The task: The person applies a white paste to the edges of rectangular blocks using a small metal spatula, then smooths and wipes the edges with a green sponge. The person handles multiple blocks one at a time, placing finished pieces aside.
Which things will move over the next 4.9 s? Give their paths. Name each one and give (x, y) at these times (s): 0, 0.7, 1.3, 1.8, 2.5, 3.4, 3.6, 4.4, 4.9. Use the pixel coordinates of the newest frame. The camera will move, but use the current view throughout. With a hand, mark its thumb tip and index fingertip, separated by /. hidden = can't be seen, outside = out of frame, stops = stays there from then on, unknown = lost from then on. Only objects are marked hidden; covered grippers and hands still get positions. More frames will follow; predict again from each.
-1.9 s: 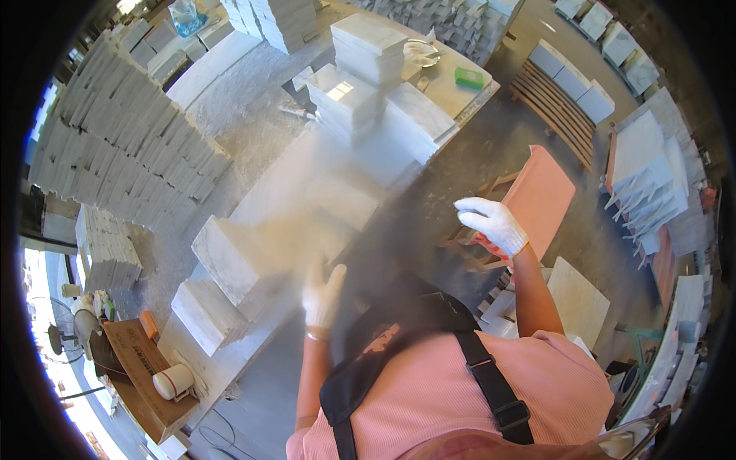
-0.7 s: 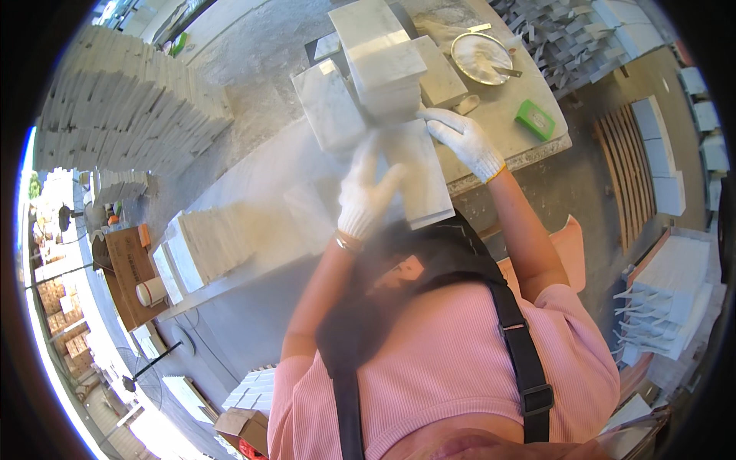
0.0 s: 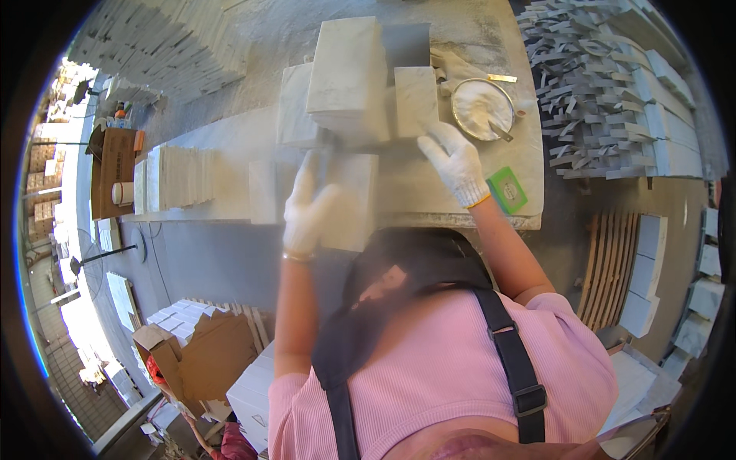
white marble tile: (416, 101) (414, 93) (423, 94) (456, 167) (432, 164) (257, 190) stops
white marble tile: hidden hidden hidden (423, 101) (423, 101) (423, 101) (423, 101) (434, 121) (458, 191)
left hand: (334, 191)/(312, 157) (335, 201)/(306, 166) (382, 187)/(359, 147) (403, 144)/(418, 139) (384, 159)/(395, 147) (255, 213)/(259, 211) (253, 219)/(257, 224) (366, 179)/(365, 161) (448, 187)/(449, 165)
right hand: (419, 144)/(421, 124) (407, 118)/(425, 77) (427, 112)/(442, 73) (477, 155)/(460, 114) (493, 197)/(484, 144) (471, 150)/(467, 123) (456, 134)/(465, 104) (454, 151)/(450, 148) (484, 141)/(478, 140)

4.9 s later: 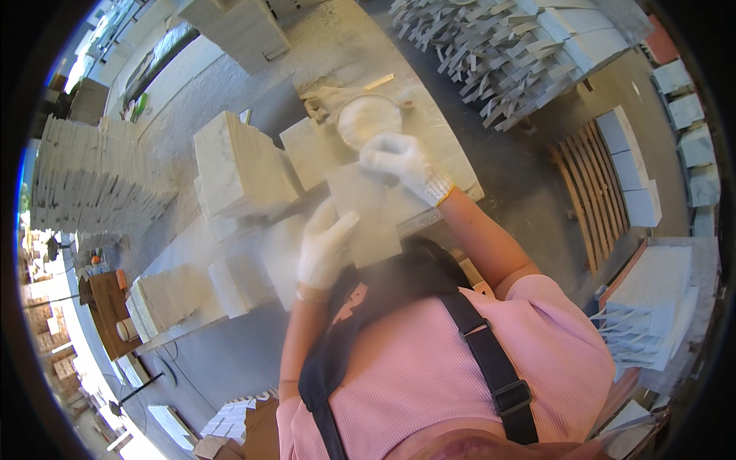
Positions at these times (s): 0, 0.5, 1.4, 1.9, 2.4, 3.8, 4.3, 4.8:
white marble tile: (363, 214) (366, 203) (356, 192) (342, 188) (346, 188) (369, 194) (375, 175) (375, 169)
left hand: (353, 215)/(352, 194) (345, 201)/(357, 184) (319, 190)/(342, 176) (304, 187)/(327, 174) (302, 199)/(318, 180) (365, 196)/(357, 179) (361, 173)/(358, 174) (365, 165)/(363, 168)
right hand: (365, 157)/(364, 157) (391, 164)/(380, 166) (381, 180)/(368, 172) (400, 201)/(388, 185) (396, 190)/(384, 185) (390, 185)/(376, 171) (392, 147)/(395, 136) (400, 118)/(397, 118)

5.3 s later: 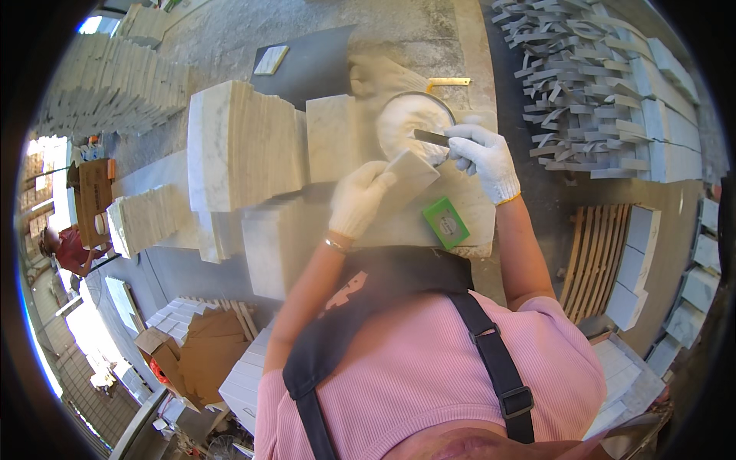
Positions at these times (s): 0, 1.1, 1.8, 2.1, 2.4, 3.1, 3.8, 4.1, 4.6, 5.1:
small metal spatula: (432, 138) (431, 135) (433, 136) (430, 131) (430, 136) (436, 144) (446, 151) stops
small translucent glue bottle: (473, 120) (473, 120) (473, 120) (473, 120) (473, 120) (473, 120) (481, 116) (471, 131) (465, 144) (465, 144)
right hand: (455, 141)/(446, 134) (448, 138)/(445, 129) (457, 140)/(448, 130) (460, 138)/(452, 126) (460, 143)/(452, 131) (445, 148)/(446, 138) (477, 122)/(476, 117) (468, 150)/(464, 123) (460, 158)/(456, 141) (458, 162)/(457, 144)

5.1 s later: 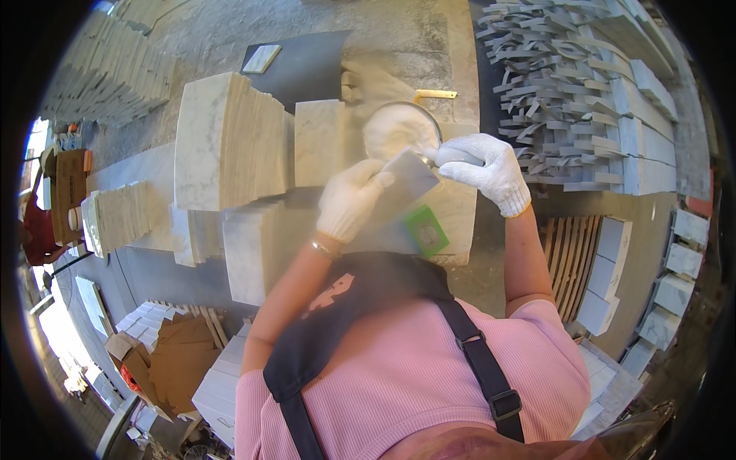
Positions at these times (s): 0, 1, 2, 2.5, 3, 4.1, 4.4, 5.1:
white marble tile: (399, 186) (394, 195) (385, 186) (386, 186) (390, 182) (392, 187) (396, 183) (401, 171)
small metal spatula: (429, 162) (429, 162) (427, 157) (420, 147) (424, 143) (426, 156) (432, 151) (441, 159)
small translucent glue bottle: (453, 155) (467, 132) (457, 133) (457, 133) (457, 133) (457, 133) (461, 132) (469, 130)
right hand: (445, 172)/(444, 154) (463, 139)/(467, 123) (431, 162)/(433, 151) (429, 148)/(427, 138) (443, 148)/(438, 137) (453, 159)/(446, 151) (454, 152)/(452, 145) (466, 139)/(483, 113)

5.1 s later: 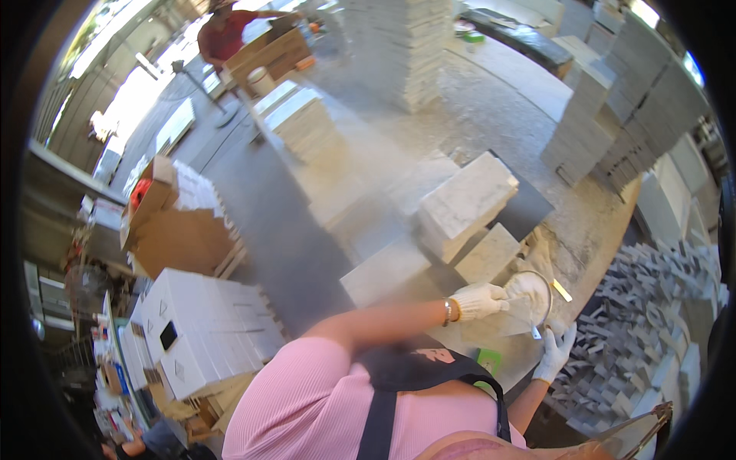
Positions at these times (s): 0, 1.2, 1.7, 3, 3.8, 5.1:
small translucent glue bottle: (555, 329) (571, 318) (571, 319) (572, 313) (571, 316) (569, 323)
right hand: (550, 332)/(572, 324) (565, 320)/(571, 312) (563, 324)/(575, 311) (566, 316)/(571, 307) (568, 322)/(577, 308) (566, 329)/(575, 316)

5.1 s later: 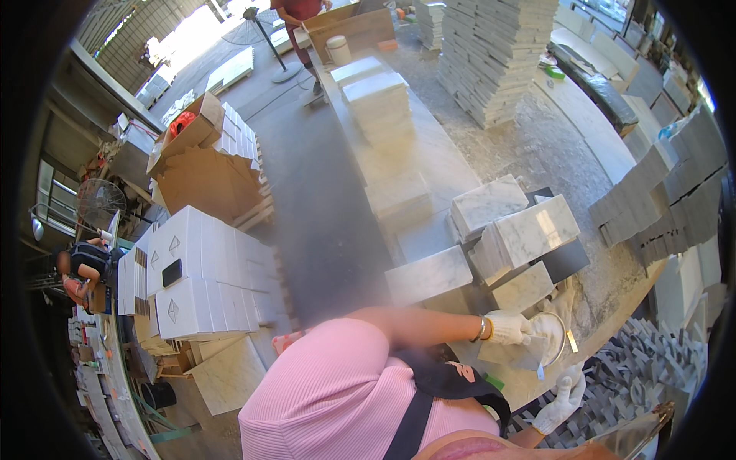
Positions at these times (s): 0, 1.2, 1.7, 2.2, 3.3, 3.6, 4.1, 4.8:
small translucent glue bottle: (572, 373) (570, 374) (566, 373) (556, 373) (551, 376) (551, 375) (561, 375) (552, 371)
right hand: (568, 377)/(578, 368) (566, 376)/(575, 366) (562, 377)/(571, 367) (551, 376)/(556, 365) (545, 379)/(550, 371) (544, 379)/(551, 372) (553, 379)/(561, 372) (547, 371)/(553, 368)

